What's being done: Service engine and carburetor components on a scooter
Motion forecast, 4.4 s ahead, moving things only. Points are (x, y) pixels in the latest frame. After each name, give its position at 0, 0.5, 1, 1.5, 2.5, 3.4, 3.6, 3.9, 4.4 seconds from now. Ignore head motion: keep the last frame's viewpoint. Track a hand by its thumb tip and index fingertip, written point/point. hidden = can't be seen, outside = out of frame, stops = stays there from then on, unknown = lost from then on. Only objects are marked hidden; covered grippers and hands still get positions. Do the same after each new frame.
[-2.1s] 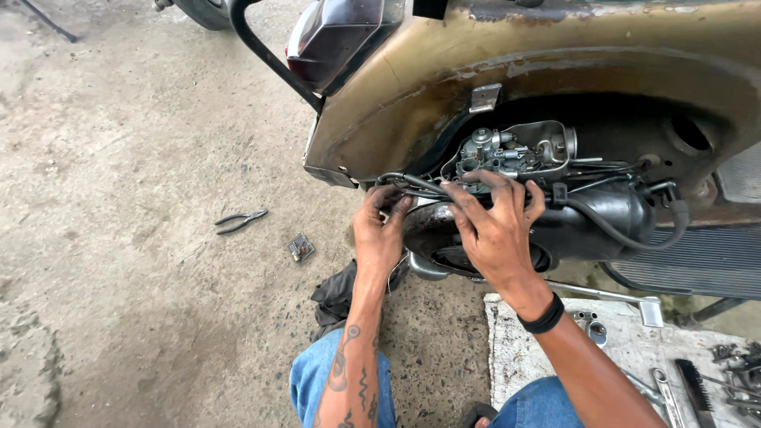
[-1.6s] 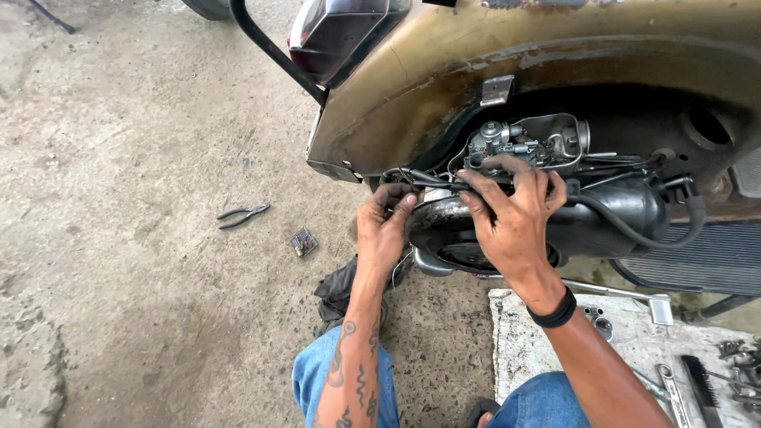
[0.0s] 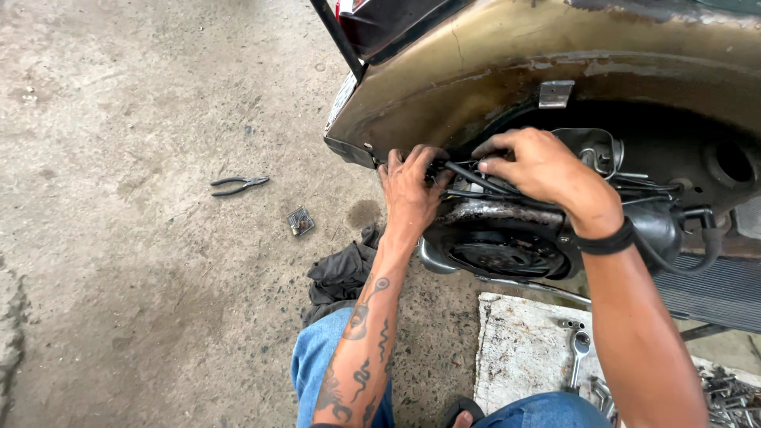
thin black cable: (466, 194) (465, 199) (478, 197) (476, 187) (511, 200) (524, 207) stops
left hand: (453, 175)/(444, 161) (454, 177)/(446, 163) (452, 209)/(456, 199) (451, 186)/(449, 182) (506, 204)/(512, 180) (507, 213)/(508, 202) (511, 223)/(511, 209) (514, 220)/(508, 218) (510, 223)/(510, 212)
right hand: (482, 162)/(474, 155) (481, 160)/(482, 158) (522, 205)/(518, 186) (532, 197)/(525, 179) (533, 211)/(535, 185) (562, 214)/(569, 194) (568, 209)/(562, 198) (583, 197)/(580, 174) (575, 198)/(558, 188)

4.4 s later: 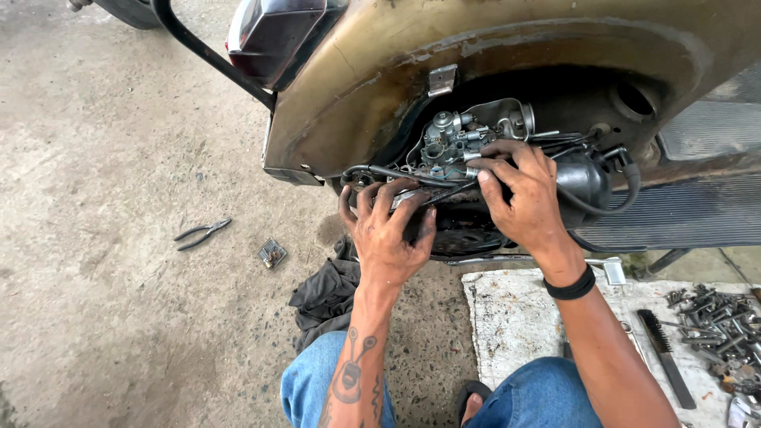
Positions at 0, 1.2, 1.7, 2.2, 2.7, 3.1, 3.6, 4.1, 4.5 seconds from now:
round silver carburetor cap: (444, 120) (440, 125) (438, 122) (445, 123) (460, 124) stops
left hand: (432, 210)/(428, 199) (427, 195)/(419, 191) (425, 196)/(417, 189) (434, 145)/(438, 126) (447, 135)/(441, 130) (453, 137)/(446, 129) (454, 136)/(457, 134) (446, 131)/(444, 127) (447, 130)/(445, 126)
right hand: (484, 171)/(469, 165) (440, 137)/(447, 129) (430, 140)/(449, 126) (459, 136)/(456, 131) (472, 120)/(470, 137) (470, 127)/(466, 136) stops

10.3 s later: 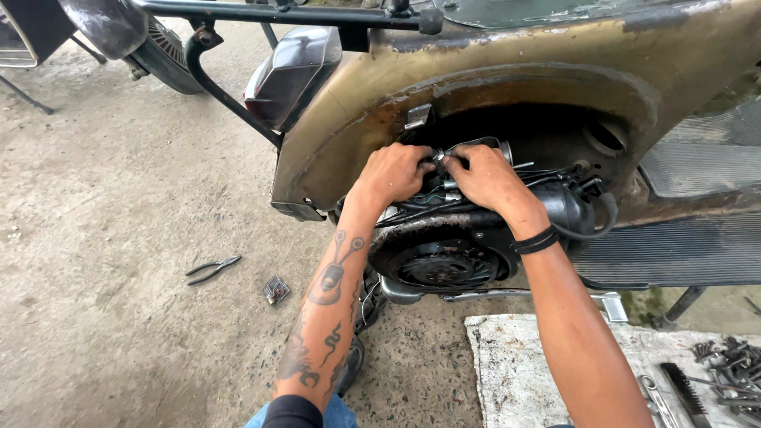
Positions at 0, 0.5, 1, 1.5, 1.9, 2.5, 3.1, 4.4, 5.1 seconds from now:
left hand: (432, 167)/(429, 162) (432, 163)/(422, 167) (434, 163)/(418, 169) (430, 162)/(428, 162) (430, 162)/(425, 166) (428, 145)/(415, 159) (411, 165)/(416, 165) (425, 160)/(429, 164) (430, 160)/(418, 167)
right hand: (449, 159)/(445, 161) (450, 161)/(448, 159) (451, 160)/(447, 158) (450, 160)/(446, 159) (447, 162)/(445, 162) (433, 169)/(433, 163) (423, 160)/(421, 157) (437, 143)/(432, 145) (444, 142)/(438, 144)

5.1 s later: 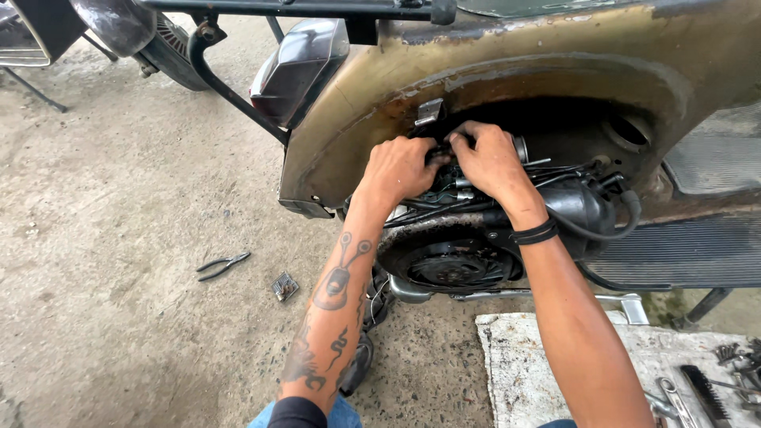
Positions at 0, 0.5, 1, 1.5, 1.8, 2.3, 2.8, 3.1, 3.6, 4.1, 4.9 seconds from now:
dark grey rag: (375, 311) (375, 311) (375, 311) (375, 311) (375, 311) (375, 311) (375, 311) (375, 311) (375, 311) (332, 292) (361, 290)
carburetor slide with needle and spring: hidden hidden hidden hidden (442, 136) (444, 314) (402, 391) (402, 393) (404, 400) (424, 385) (405, 393)
left hand: (441, 155)/(429, 162) (437, 159)/(437, 163) (431, 152)/(421, 159) (435, 145)/(424, 154) (451, 149)/(426, 161) (396, 355)/(403, 344) (388, 401)/(389, 400) (394, 396)/(394, 391) (397, 400)/(396, 403) (351, 366)/(342, 358) (352, 387)/(383, 382)
right hand: (455, 136)/(449, 138) (457, 132)/(450, 138) (455, 137)/(448, 140) (434, 171)/(434, 166) (447, 150)/(444, 149) (436, 321)/(434, 315) (403, 395)/(404, 388) (414, 387)/(410, 395) (408, 397)/(413, 401) (429, 389)/(431, 393) (414, 400)/(413, 405)

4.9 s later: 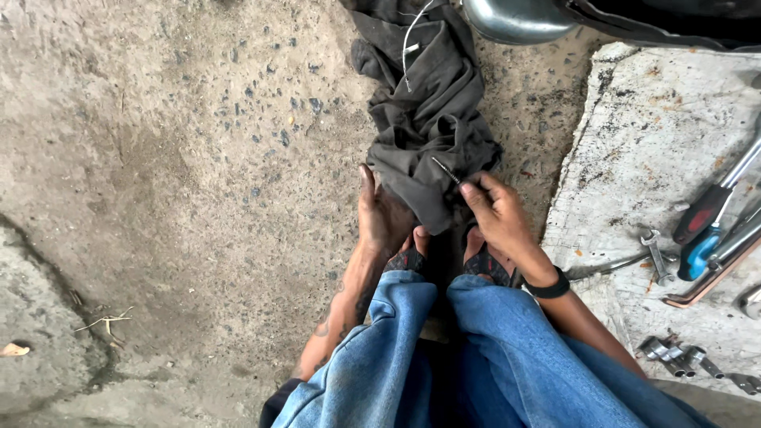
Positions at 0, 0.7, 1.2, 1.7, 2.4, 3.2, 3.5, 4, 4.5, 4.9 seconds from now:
dark grey rag: (424, 119) (429, 126) (427, 126) (431, 128) (433, 128) (435, 126) (443, 127) (437, 128) (452, 128) (475, 136)
carburetor slide with needle and spring: (449, 172) (449, 171) (449, 170) (446, 176) (466, 174) (453, 180) (455, 176) (442, 179) stops
left hand: (365, 162)/(413, 148) (432, 193)/(432, 212) (422, 190)/(436, 206) (398, 170)/(421, 178) (392, 167)/(416, 181) (391, 161)/(416, 168) (437, 162)/(453, 175) (450, 175)/(452, 185) (450, 175)/(446, 176) (437, 179)/(443, 166)
right hand: (464, 186)/(458, 188) (452, 195)/(449, 182) (461, 192)/(454, 197) (449, 200)/(452, 219) (467, 196)/(460, 210) (459, 202)/(463, 209) (458, 191)/(471, 193) (468, 188)/(487, 163) (545, 172)/(534, 180) (632, 167)/(616, 159)

